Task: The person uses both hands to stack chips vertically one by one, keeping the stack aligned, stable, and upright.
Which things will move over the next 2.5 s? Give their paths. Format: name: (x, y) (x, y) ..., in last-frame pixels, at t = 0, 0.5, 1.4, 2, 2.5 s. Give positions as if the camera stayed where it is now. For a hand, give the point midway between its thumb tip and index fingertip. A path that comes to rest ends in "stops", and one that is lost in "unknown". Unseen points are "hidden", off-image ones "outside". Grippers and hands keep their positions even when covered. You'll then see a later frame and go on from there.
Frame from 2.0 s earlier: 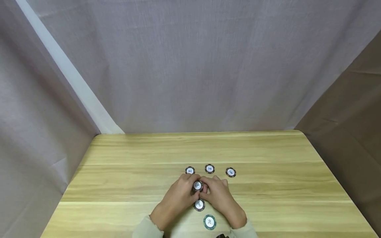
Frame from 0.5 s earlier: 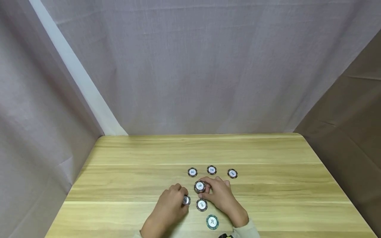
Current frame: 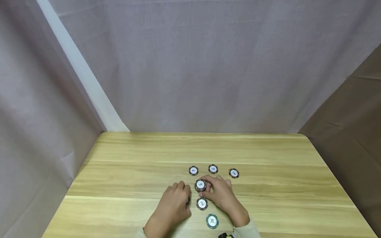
left hand: (191, 201) (194, 193) (206, 181) (210, 182) (204, 180)

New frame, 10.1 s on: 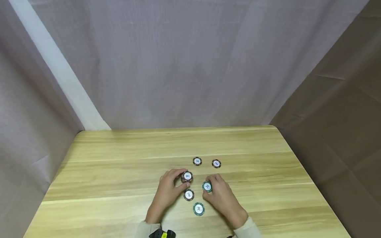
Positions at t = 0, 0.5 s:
green poker chip: (207, 186) (199, 174)
right hand: (212, 185) (203, 173)

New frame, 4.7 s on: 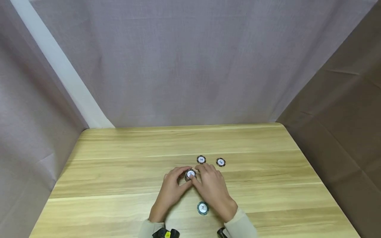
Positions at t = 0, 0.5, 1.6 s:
right hand: (200, 172) (207, 197) (209, 205)

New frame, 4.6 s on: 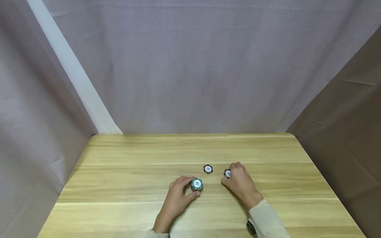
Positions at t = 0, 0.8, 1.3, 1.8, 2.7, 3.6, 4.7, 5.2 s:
black poker chip: (228, 173) (207, 178) (198, 182) (197, 182) (197, 183) (197, 183) hidden hidden
black poker chip: (208, 169) (208, 169) (208, 169) (208, 169) (208, 169) (209, 171) (199, 180) (197, 183)
right hand: (236, 175) (212, 176) (203, 181) (200, 181) (210, 169) (215, 170) (204, 179) (200, 182)

